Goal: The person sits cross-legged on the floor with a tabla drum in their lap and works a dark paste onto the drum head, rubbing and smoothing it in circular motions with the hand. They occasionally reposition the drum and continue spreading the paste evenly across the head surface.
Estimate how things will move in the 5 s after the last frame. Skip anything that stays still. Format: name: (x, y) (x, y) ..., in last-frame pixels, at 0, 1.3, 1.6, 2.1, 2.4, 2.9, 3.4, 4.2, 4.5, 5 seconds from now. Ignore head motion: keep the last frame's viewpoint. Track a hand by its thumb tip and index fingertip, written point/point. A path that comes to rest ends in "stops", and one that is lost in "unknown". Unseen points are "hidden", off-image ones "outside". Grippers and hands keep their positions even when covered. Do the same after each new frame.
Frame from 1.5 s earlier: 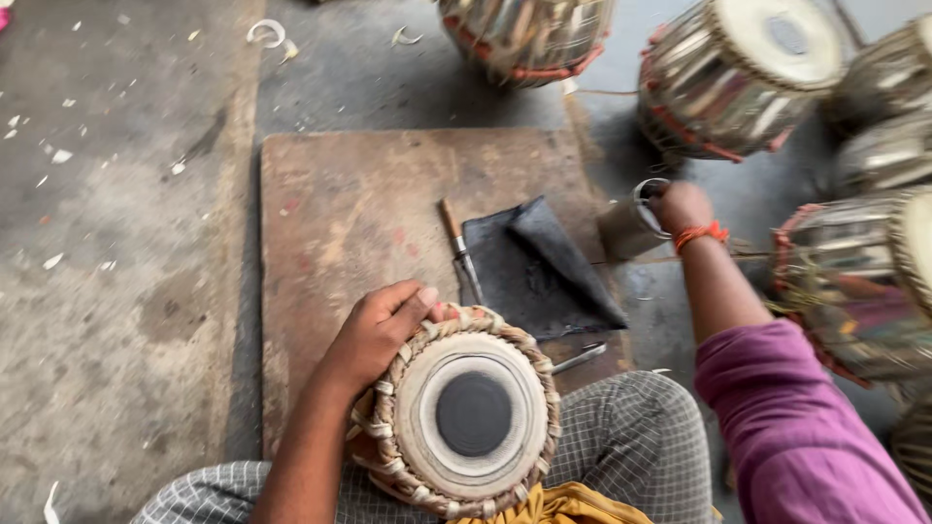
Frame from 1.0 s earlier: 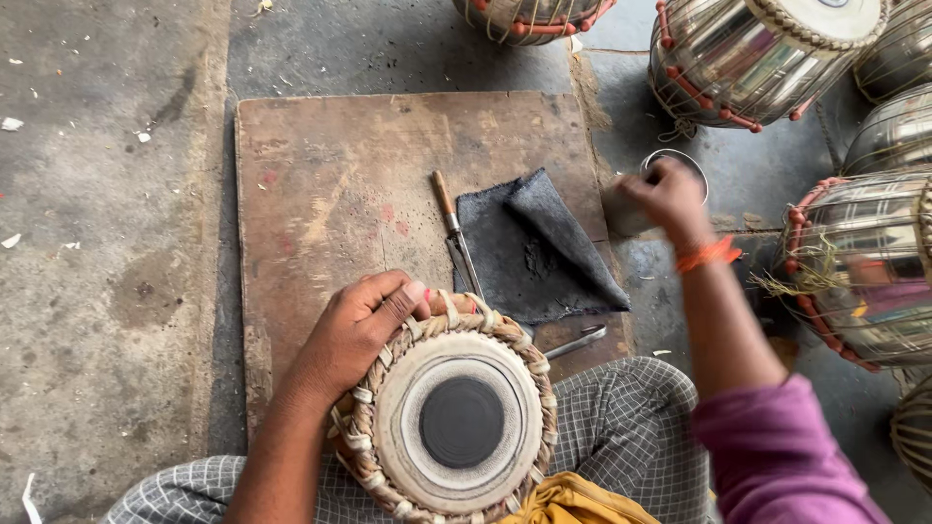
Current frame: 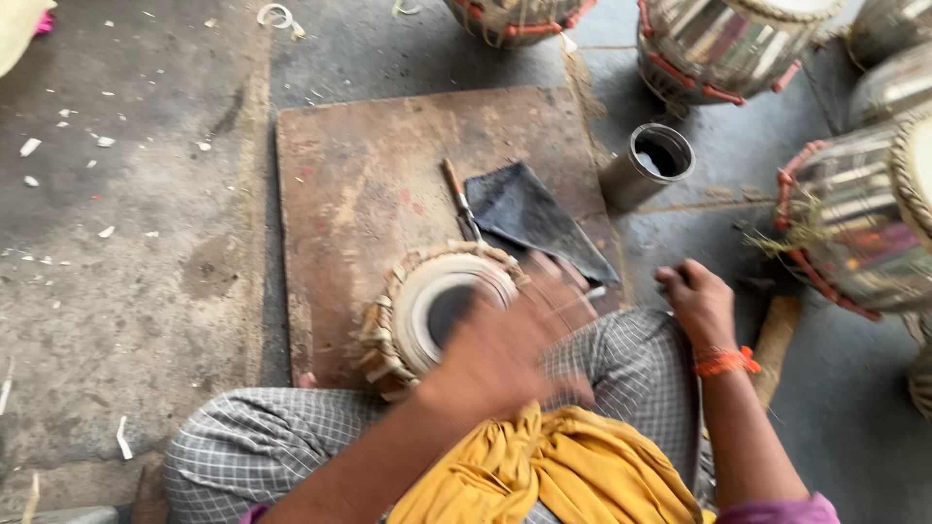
small tabla drum with braided rim and black centre: (444, 317) (444, 317) (444, 317) (444, 317) (444, 317) (444, 317) (444, 317) (444, 317) (444, 317) (470, 323)
smooth black polishing stone: hidden (555, 314) (555, 314) (555, 314) (555, 314) (555, 314) hidden hidden (550, 278) (704, 379)
left hand: (526, 338)/(525, 274) (489, 317)/(487, 262) (547, 327)/(528, 249) (522, 320)/(508, 265) (557, 358)/(551, 279) (527, 287)/(502, 206) (585, 340)/(558, 255) (521, 305)/(489, 249) (529, 307)/(485, 225) (438, 259)/(438, 245)
right hand: (653, 267)/(659, 271) (686, 454)/(687, 444) (694, 464)/(698, 453) (695, 456)/(700, 442) (697, 460)/(683, 452) (701, 474)/(688, 466) (691, 466)/(699, 453) (504, 276)/(496, 250) (552, 309)/(571, 287) (687, 357)/(712, 364)

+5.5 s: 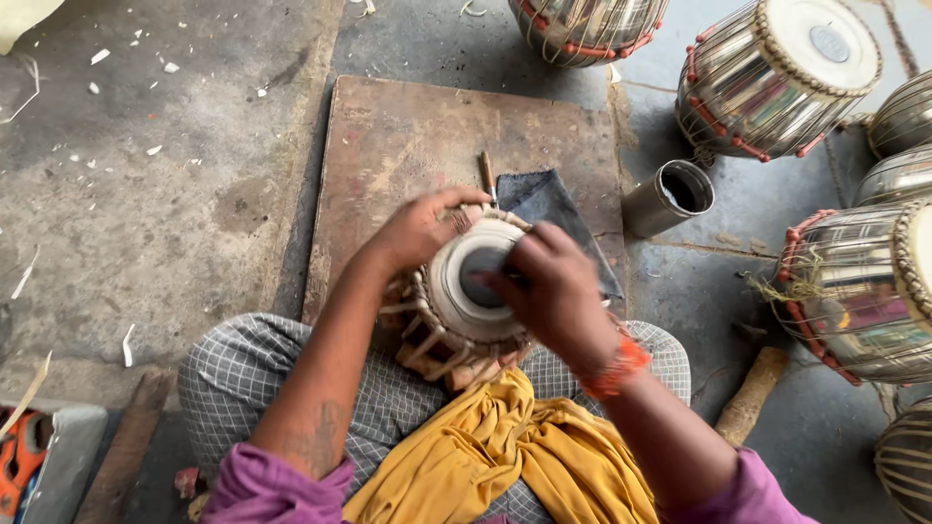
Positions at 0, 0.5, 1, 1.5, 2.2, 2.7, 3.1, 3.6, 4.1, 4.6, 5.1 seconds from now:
smooth black polishing stone: (515, 274) hidden hidden hidden hidden hidden (477, 230) hidden hidden hidden hidden
left hand: (473, 216)/(472, 202) (472, 217)/(485, 200) (463, 221)/(467, 206) (462, 222)/(473, 213) (461, 217)/(469, 208) (455, 215)/(470, 213) (451, 214)/(465, 212) (448, 213)/(463, 215) (441, 206)/(460, 213) (434, 204)/(446, 216) (450, 207)/(467, 212)
right hand: (528, 262)/(542, 258) (466, 284)/(459, 270) (476, 270)/(469, 251) (460, 303)/(447, 282) (467, 282)/(453, 256) (462, 306)/(443, 280) (473, 280)/(459, 246) (458, 297)/(447, 272) (435, 289)/(437, 266) (424, 329)/(430, 308) (435, 312)/(432, 292)

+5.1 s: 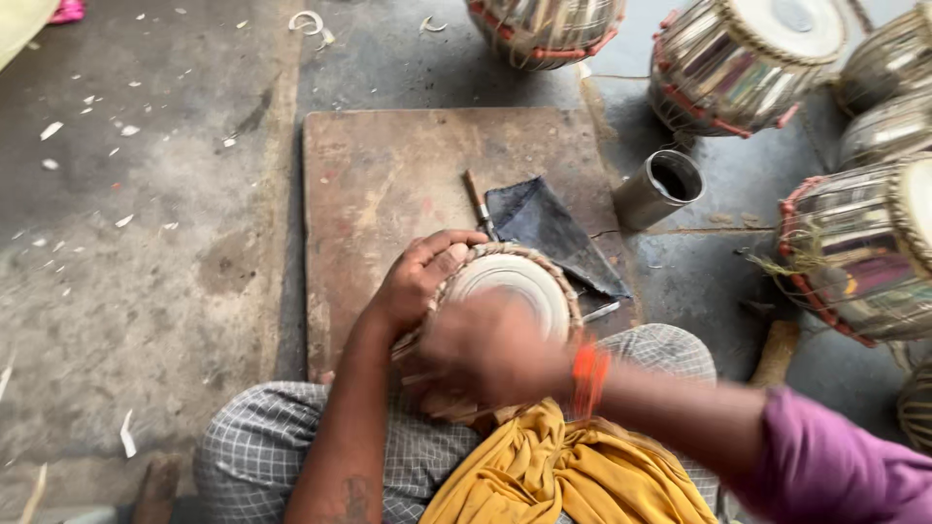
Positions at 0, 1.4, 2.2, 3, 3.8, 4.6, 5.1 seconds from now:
small tabla drum with braided rim and black centre: (498, 320) (496, 325) (501, 323) (489, 341) (497, 328) (486, 333) (491, 325)
left hand: (461, 243)/(477, 244) (474, 263)/(473, 252) (467, 254)/(462, 253) (471, 262)/(481, 244) (468, 264)/(476, 255) (455, 256)/(448, 249) (463, 258)/(468, 246)
right hand: (462, 356)/(457, 336) (488, 339)/(492, 319) (469, 381)/(462, 360) (490, 328)/(487, 312) (496, 384)/(473, 353) (493, 302)/(501, 288) (489, 357)/(486, 335)

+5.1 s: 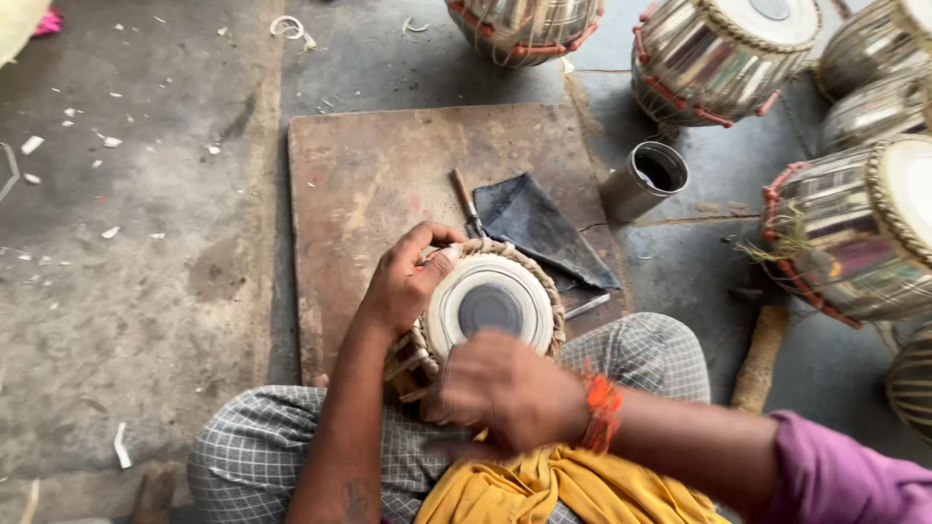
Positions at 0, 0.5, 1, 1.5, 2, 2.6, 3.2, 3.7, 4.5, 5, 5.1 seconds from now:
left hand: (450, 255)/(455, 242) (448, 264)/(463, 237) (435, 250)/(434, 245) (433, 246)/(430, 247) (443, 249)/(450, 241) (446, 257)/(451, 247) (444, 254)/(438, 246) (454, 253)/(446, 253) (459, 256)/(449, 248) (461, 258)/(469, 247) (457, 257)/(459, 246)
right hand: (480, 353)/(477, 331) (489, 327)/(485, 298) (488, 359)/(464, 329) (477, 287)/(476, 263) (450, 328)/(464, 320) (475, 261)/(479, 262) (463, 331)/(464, 318) (475, 318)/(479, 296) (484, 365)/(478, 328) (480, 350)/(472, 326) (480, 326)/(477, 302)

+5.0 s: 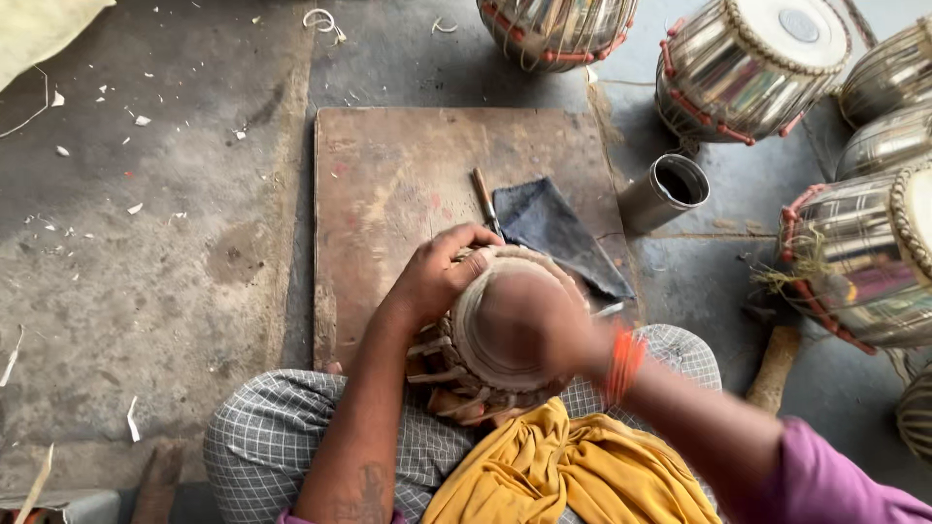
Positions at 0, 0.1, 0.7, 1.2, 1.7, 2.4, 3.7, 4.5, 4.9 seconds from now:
small tabla drum with braided rim and black centre: (502, 327) (499, 332) (503, 331) (506, 319) (494, 326) (517, 323) (486, 293) (497, 300) (503, 304)
left hand: (486, 253)/(493, 243) (481, 252)/(483, 242) (489, 258)/(500, 239) (471, 247)/(462, 247) (436, 249)/(433, 253) (503, 272)/(502, 260) (511, 209)/(506, 215) (527, 202)/(514, 213) (558, 249)/(544, 261)
right hand: (497, 347)/(491, 321) (499, 322)/(497, 298) (492, 327)/(501, 321) (472, 362)/(481, 350) (467, 302)/(480, 290) (549, 345)/(577, 267) (488, 374)/(554, 272) (497, 381)/(574, 276) (513, 384)/(578, 289)

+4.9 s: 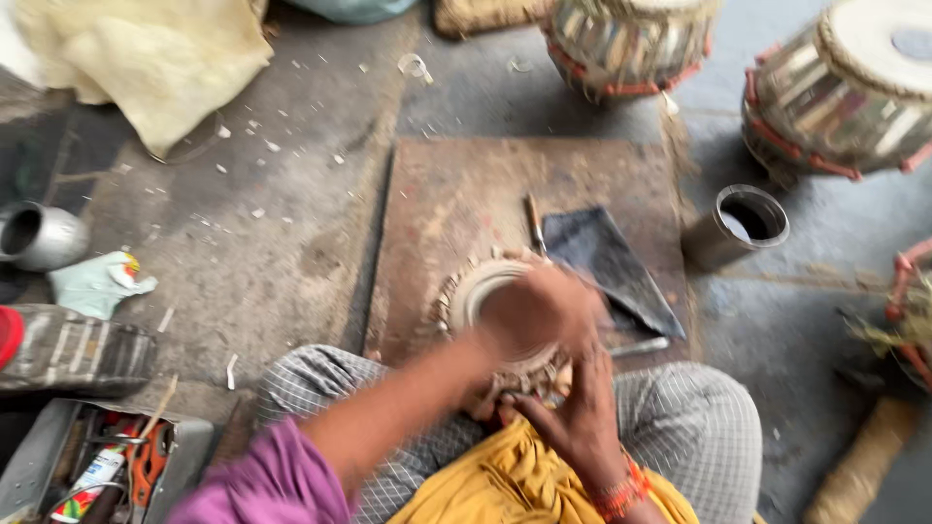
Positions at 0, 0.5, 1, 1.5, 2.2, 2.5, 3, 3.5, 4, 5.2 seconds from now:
small tabla drum with braided rim and black centre: (502, 320) (508, 333) (504, 326) (510, 334) (517, 335) (517, 335) (503, 319) (510, 331) (504, 320) (505, 324)
left hand: (563, 275)/(553, 285) (561, 262)/(550, 274) (594, 300)/(578, 306) (567, 258)/(551, 267) (545, 265)/(529, 281) (543, 253)/(535, 277) (582, 290)/(569, 308) (555, 241)/(546, 262) (579, 297)/(567, 313) (569, 268)/(560, 284)
right hand: (512, 398)/(579, 315) (517, 406)/(589, 322) (513, 406)/(575, 325) (513, 407)/(591, 321) (628, 372)/(637, 310) (572, 388)/(606, 321) (507, 407)/(589, 317) (505, 408)/(594, 314) (510, 394)/(562, 314) (505, 402)/(574, 312)

